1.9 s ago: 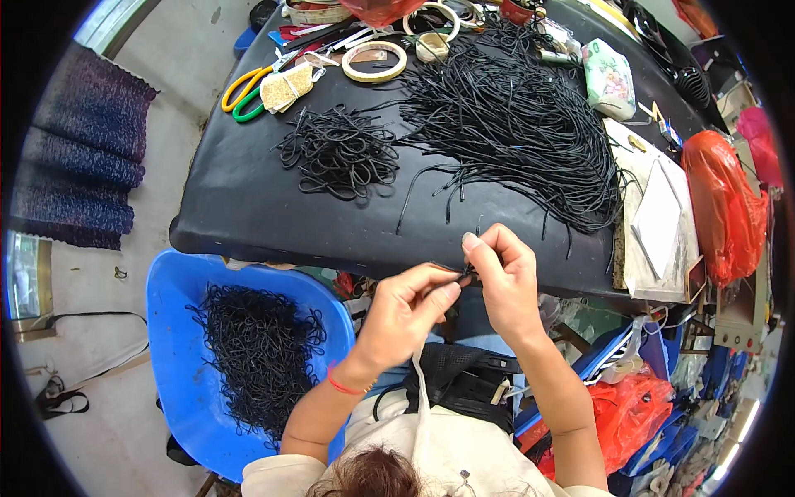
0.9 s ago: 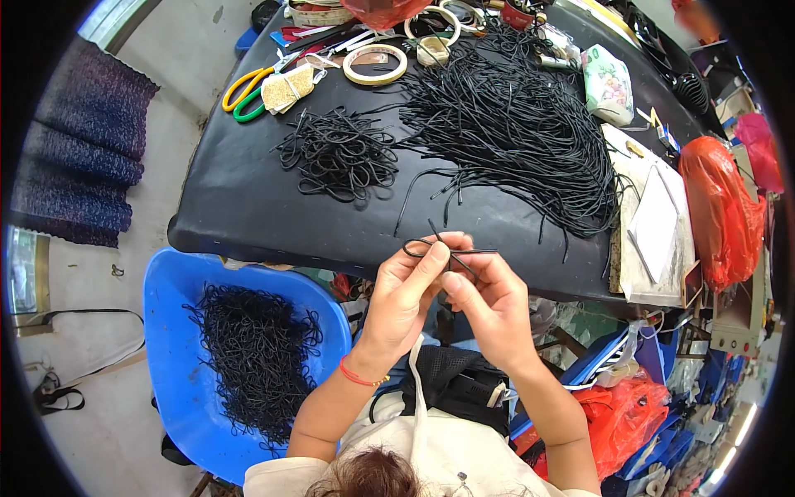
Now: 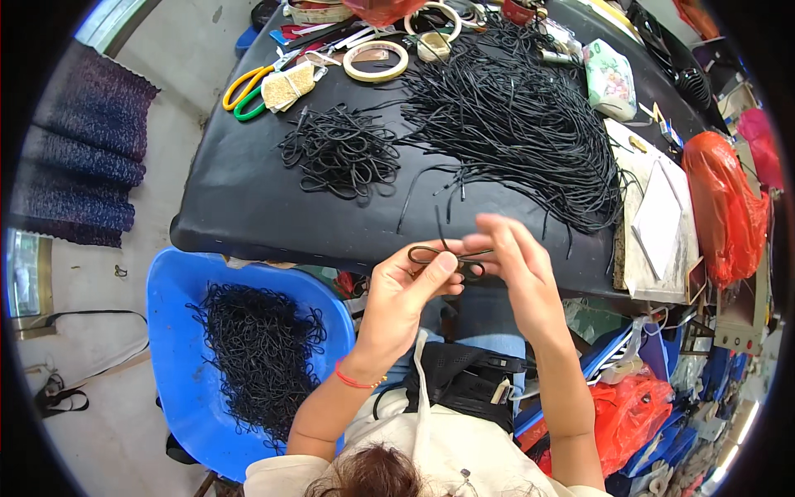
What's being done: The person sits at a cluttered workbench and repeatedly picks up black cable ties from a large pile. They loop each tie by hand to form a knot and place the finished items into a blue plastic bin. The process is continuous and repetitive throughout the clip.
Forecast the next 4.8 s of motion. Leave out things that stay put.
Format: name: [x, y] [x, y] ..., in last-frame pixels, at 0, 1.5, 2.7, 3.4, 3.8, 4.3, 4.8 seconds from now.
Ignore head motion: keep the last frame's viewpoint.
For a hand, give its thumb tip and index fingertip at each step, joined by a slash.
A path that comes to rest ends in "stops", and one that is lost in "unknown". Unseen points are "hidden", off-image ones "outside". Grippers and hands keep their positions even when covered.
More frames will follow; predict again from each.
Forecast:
black cord: [419, 174] [419, 174] [417, 175] [439, 228] [423, 230] [436, 248] [456, 263]
left hand: [451, 263]/[463, 255] [456, 269]/[462, 255] [335, 178]/[311, 165] [430, 253]/[441, 246] [416, 237]/[429, 232] [430, 251]/[441, 250] [445, 274]/[455, 251]
right hand: [499, 226]/[472, 235] [482, 262]/[472, 264] [448, 176]/[447, 172] [482, 213]/[490, 202] [445, 250]/[438, 230] [456, 258]/[453, 242] [477, 239]/[476, 232]

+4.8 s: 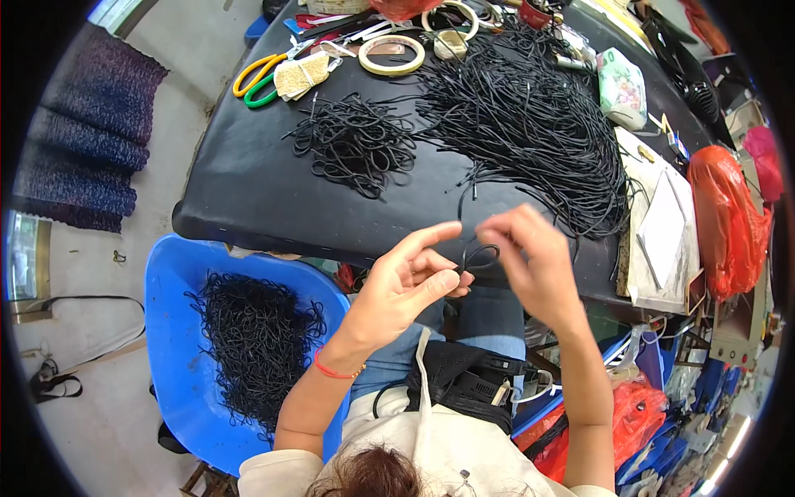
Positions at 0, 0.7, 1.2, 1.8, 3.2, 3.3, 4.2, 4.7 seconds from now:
black cord: [470, 261] [457, 252] [451, 267] [464, 271] [465, 259] [463, 257] [476, 267] [459, 239]
left hand: [456, 271]/[467, 249] [446, 261]/[447, 244] [454, 278]/[439, 233] [467, 284]/[469, 286] [459, 265]/[461, 266] [458, 264]/[460, 266] [469, 266]/[480, 265] [449, 247]/[461, 234]
right hand: [489, 238]/[489, 231] [463, 272]/[465, 271] [462, 255]/[464, 250] [472, 245]/[472, 268] [476, 266]/[471, 257] [476, 269]/[470, 257] [493, 237]/[475, 249] [523, 230]/[493, 225]

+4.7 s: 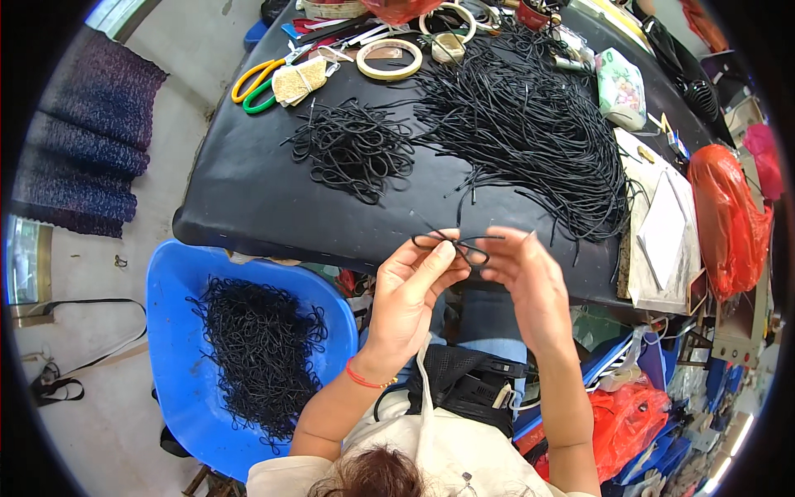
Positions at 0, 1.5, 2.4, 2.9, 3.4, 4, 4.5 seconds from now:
black cord: [463, 195] [456, 238] [419, 234] [431, 244] [443, 248] [453, 246] [455, 271]
left hand: [447, 252]/[458, 238] [428, 269]/[438, 254] [407, 232]/[426, 237] [430, 256]/[438, 250] [437, 263]/[447, 242] [443, 263]/[445, 248] [449, 286]/[444, 255]
right hand: [520, 234]/[491, 229] [500, 225]/[495, 209] [463, 258]/[459, 243] [471, 265]/[473, 244] [468, 272]/[461, 256] [453, 260]/[462, 262] [461, 248]/[462, 250]

